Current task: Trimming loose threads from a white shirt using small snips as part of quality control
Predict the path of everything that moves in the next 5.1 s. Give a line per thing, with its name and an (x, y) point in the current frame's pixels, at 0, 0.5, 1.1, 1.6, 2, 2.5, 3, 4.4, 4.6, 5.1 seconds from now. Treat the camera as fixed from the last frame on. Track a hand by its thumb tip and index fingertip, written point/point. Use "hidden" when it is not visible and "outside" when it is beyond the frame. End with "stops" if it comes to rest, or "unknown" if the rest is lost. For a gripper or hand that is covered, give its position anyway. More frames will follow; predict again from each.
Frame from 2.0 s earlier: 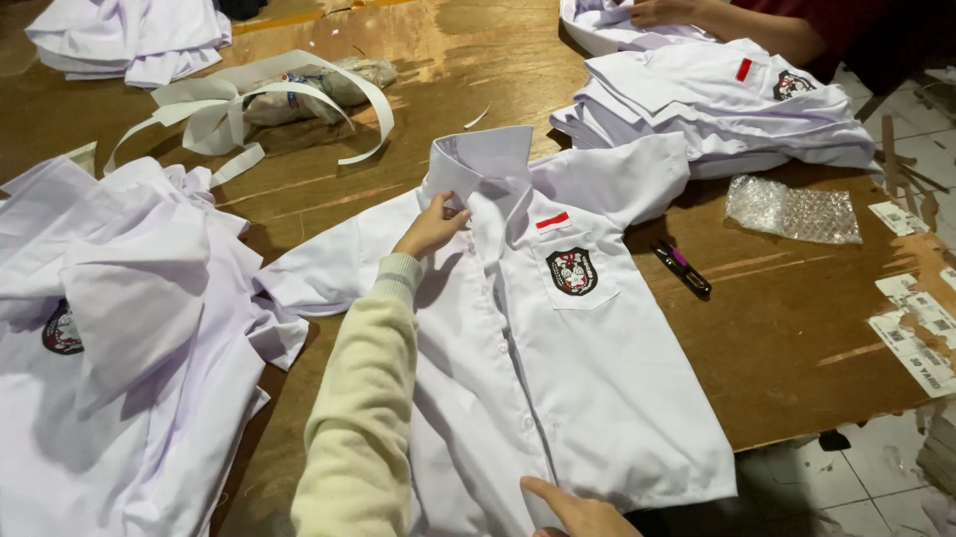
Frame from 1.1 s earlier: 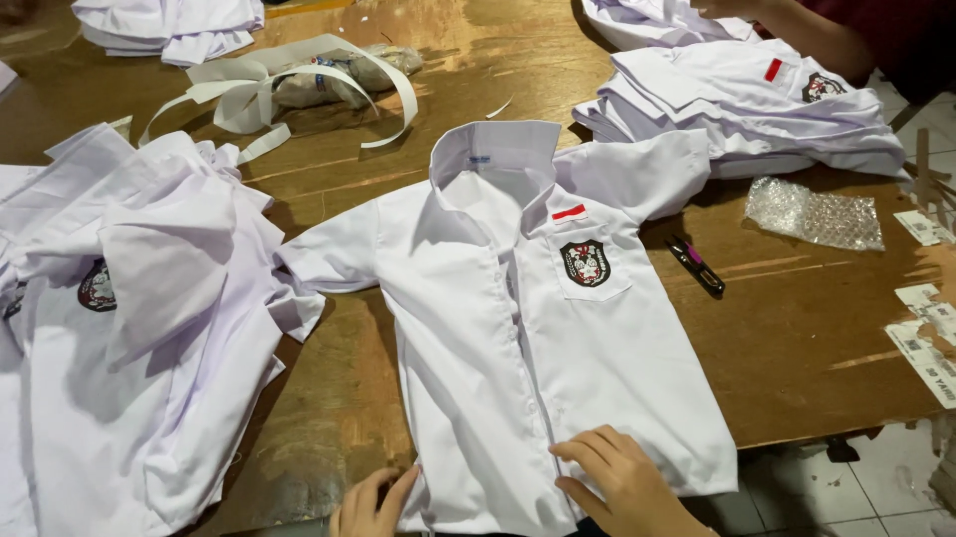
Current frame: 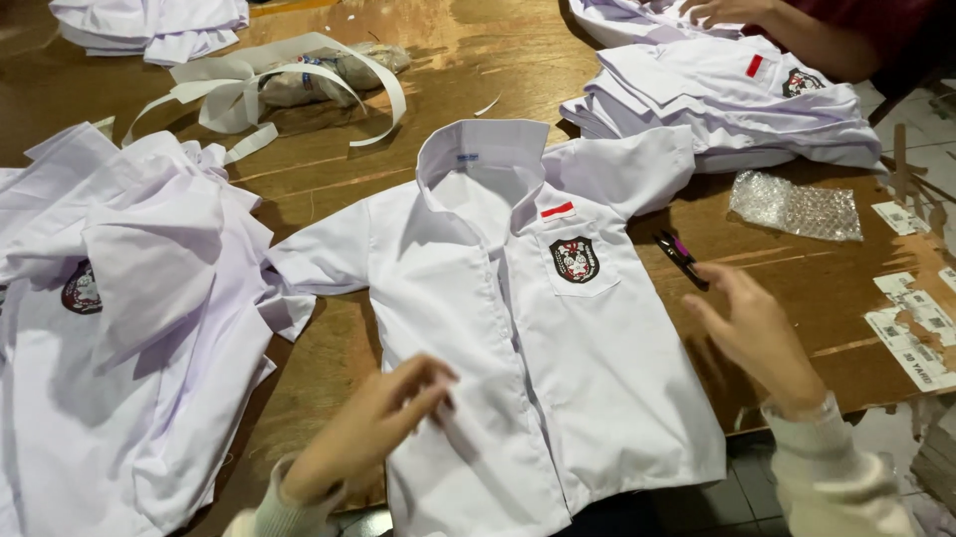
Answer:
black and pink thread snips: (681, 258) (677, 250) (686, 255) (589, 253) (531, 263) (533, 265) (534, 264) (539, 259) (534, 266) (528, 266)
left hand: (450, 390)/(459, 386) (514, 275)/(510, 243) (513, 288)/(515, 249) (509, 279)/(519, 252) (516, 282)/(518, 242) (516, 286)/(520, 243) (517, 276)/(518, 246) (514, 278)/(514, 272) stops
right hand: (682, 312)/(688, 277) (678, 272)/(693, 247) (689, 260)/(702, 253) (575, 268)/(581, 248) (520, 288)/(520, 279) (518, 277)/(520, 274) (523, 273)/(525, 269) (532, 264)/(533, 247) (532, 271)/(531, 255) (527, 269)/(527, 258)

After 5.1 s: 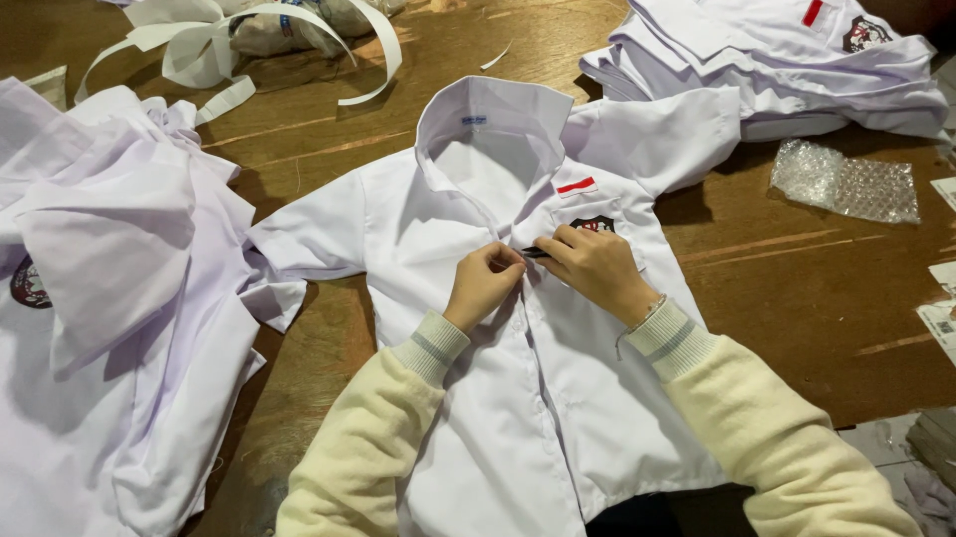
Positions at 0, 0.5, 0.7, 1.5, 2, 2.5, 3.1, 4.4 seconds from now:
black and pink thread snips: (541, 252) (539, 253) (540, 252) (579, 290) (568, 309) (564, 308) (558, 308) (615, 263)
left hand: (523, 267)/(523, 263) (523, 268)/(523, 264) (524, 267)/(524, 264) (515, 301)/(523, 296) (520, 313)/(521, 302) (523, 301)/(521, 298) (524, 302)/(522, 300) (333, 305)/(314, 317)
right hand: (540, 255)/(540, 242) (539, 252)/(537, 241) (540, 252)/(538, 243) (562, 296)/(557, 278) (561, 323)/(556, 300) (559, 323)/(553, 299) (553, 320)/(549, 302) (602, 265)/(607, 251)

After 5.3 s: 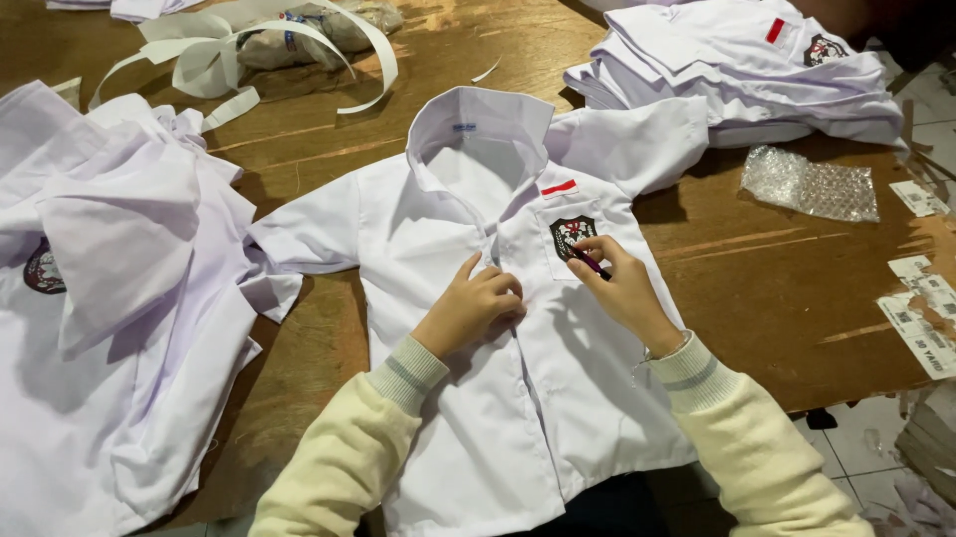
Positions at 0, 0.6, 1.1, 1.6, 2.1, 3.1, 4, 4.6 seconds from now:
black and pink thread snips: (587, 261) (582, 267) (574, 274) (556, 291) (554, 295) (536, 310) (532, 310) (559, 293)
right hand: (573, 262)/(580, 247) (568, 270)/(571, 254) (560, 280)/(563, 263) (543, 300)/(545, 279) (545, 308)/(542, 285) (537, 313)/(537, 303) (536, 311)/(537, 307) (547, 304)/(545, 283)

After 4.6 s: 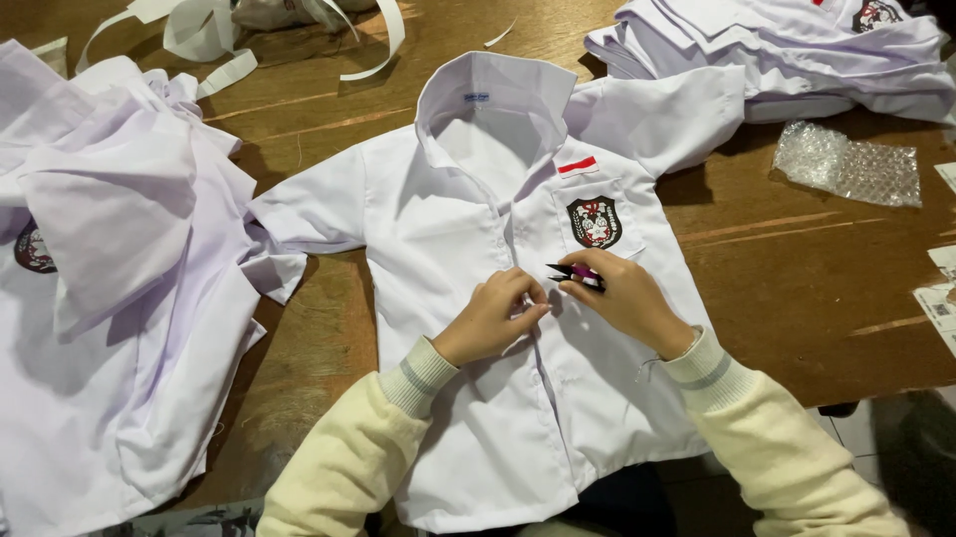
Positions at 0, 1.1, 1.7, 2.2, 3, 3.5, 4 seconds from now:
black and pink thread snips: (577, 276) (611, 336) (604, 374) (600, 372) (587, 372) stops
left hand: (545, 307)/(541, 303) (561, 369)/(565, 348) (554, 353)/(549, 348) (562, 350)/(557, 336) stops
right hand: (563, 288)/(562, 265) (604, 349)/(594, 328) (594, 390)/(587, 363) (588, 384)/(582, 360) (575, 381)/(570, 363) stops

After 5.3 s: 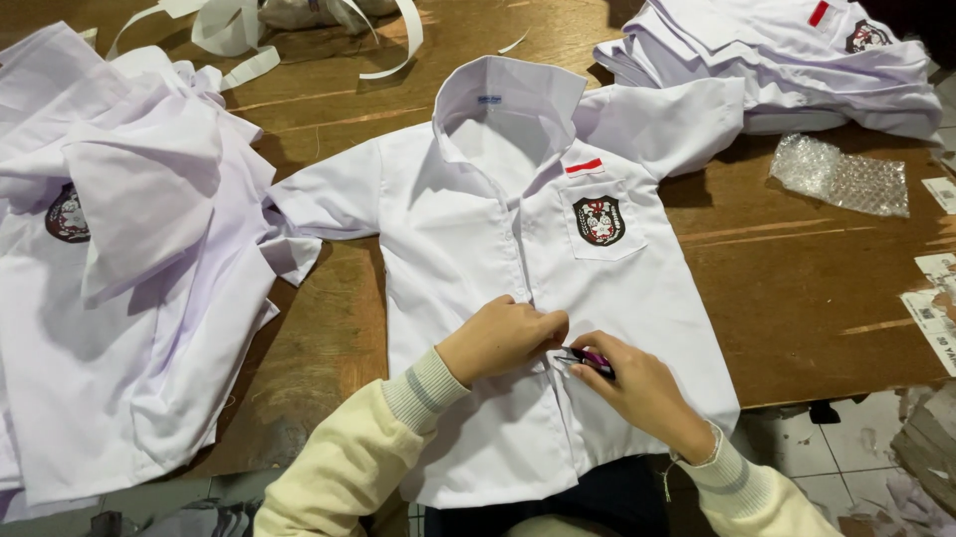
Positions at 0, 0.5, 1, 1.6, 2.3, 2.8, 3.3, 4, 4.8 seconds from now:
black and pink thread snips: (587, 359) (591, 355) (604, 344) (606, 341) (611, 334) (608, 335) (603, 354) (579, 359) (570, 397)
left hand: (558, 345)/(558, 327) (549, 315)/(544, 307) (339, 249)/(342, 254) (524, 320)/(538, 294) (561, 354)/(549, 346) (556, 349)/(549, 343) (555, 337)/(549, 330) (553, 339)/(547, 337) (561, 176)/(538, 161)
right hand: (575, 369)/(570, 346) (580, 365)/(578, 343) (592, 344)/(590, 330) (595, 342)/(593, 327) (599, 335)/(597, 320) (597, 337)/(595, 321) (589, 360)/(586, 340) (545, 386)/(580, 348) (563, 410)/(579, 381)

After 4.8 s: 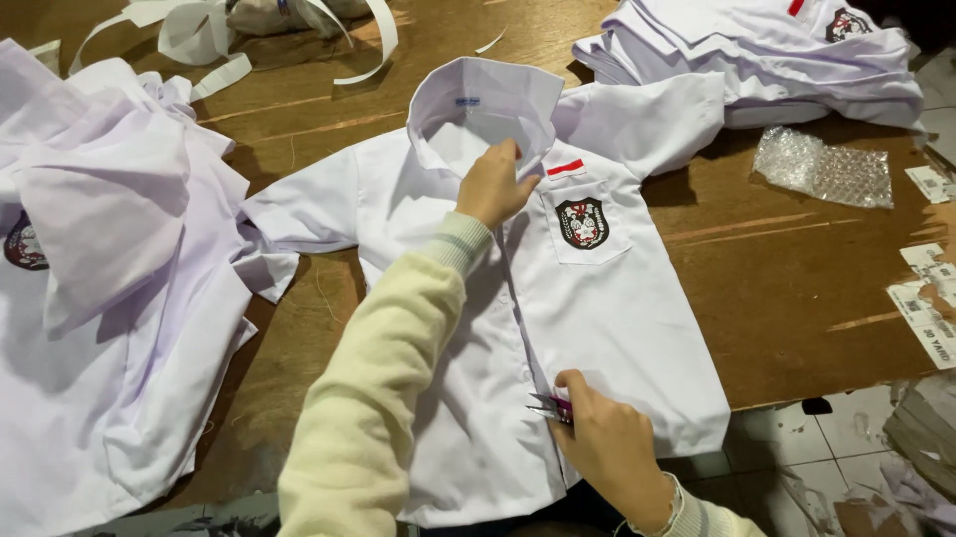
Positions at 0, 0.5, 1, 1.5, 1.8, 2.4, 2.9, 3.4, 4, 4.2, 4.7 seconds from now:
black and pink thread snips: (554, 407) (557, 422) (559, 424) (561, 424) (562, 424) (633, 292) (590, 241) (572, 251) stops
left hand: (539, 180)/(515, 165) (494, 168)/(490, 161) (552, 246)/(555, 223) (552, 248)/(548, 244) (547, 244)/(546, 245) (547, 244)/(548, 238) (545, 235)/(553, 215) stops
right hand: (548, 421)/(563, 390) (561, 438)/(573, 419) (551, 432)/(567, 418) (551, 430)/(568, 417) (553, 431)/(568, 417) (617, 300)/(616, 276) (580, 248)/(580, 230) (569, 260)/(569, 243) stops

